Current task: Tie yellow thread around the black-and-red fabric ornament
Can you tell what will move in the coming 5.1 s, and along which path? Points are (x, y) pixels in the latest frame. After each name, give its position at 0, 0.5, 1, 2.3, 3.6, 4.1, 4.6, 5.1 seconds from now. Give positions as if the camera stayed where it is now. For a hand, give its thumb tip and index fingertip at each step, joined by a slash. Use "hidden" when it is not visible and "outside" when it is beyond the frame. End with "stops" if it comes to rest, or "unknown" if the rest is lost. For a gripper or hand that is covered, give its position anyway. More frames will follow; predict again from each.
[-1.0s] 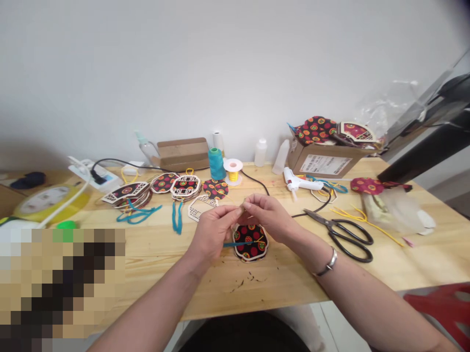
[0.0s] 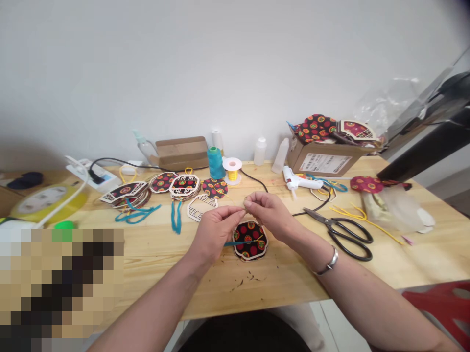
left hand: (247, 211)/(247, 213) (245, 209)/(245, 211) (245, 211)/(246, 213) (247, 210)/(247, 212) (246, 211)/(247, 213) (244, 210)/(244, 214) (241, 208)/(241, 210) (249, 220)/(248, 223)

